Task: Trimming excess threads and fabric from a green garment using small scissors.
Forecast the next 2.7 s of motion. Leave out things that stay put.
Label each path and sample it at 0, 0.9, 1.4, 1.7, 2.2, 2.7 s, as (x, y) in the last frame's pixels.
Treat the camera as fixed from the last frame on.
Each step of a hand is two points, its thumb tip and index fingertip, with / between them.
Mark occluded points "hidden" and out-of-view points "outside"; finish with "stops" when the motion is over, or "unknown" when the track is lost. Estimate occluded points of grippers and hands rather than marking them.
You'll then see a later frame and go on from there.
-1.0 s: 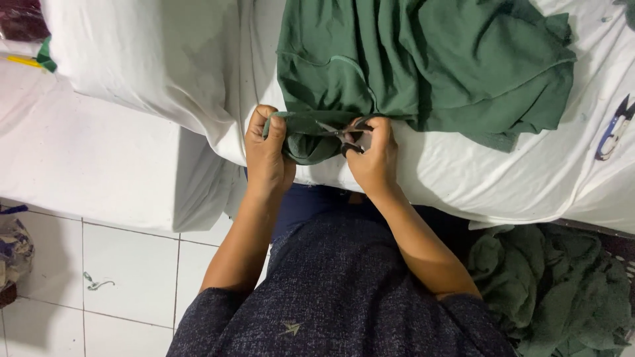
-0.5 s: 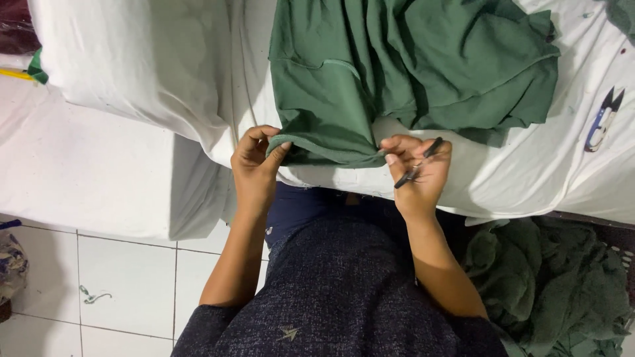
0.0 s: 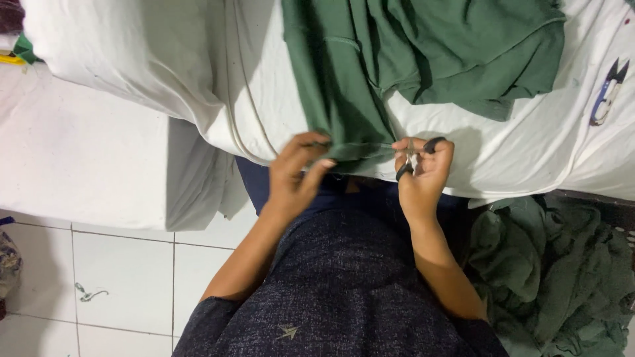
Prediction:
green garment: (407, 60) (461, 49) outside outside (410, 5) (398, 44)
small black-handled scissors: (414, 157) (584, 197) (583, 134) (582, 99) (581, 44) (533, 85)
left hand: (334, 158)/(329, 154) (336, 17)/outside outside outside (255, 8)/outside (291, 84)/(292, 59)
right hand: (394, 152)/(419, 149) (530, 174)/(588, 171) outside outside (550, 41)/(605, 40) (505, 88)/(544, 77)

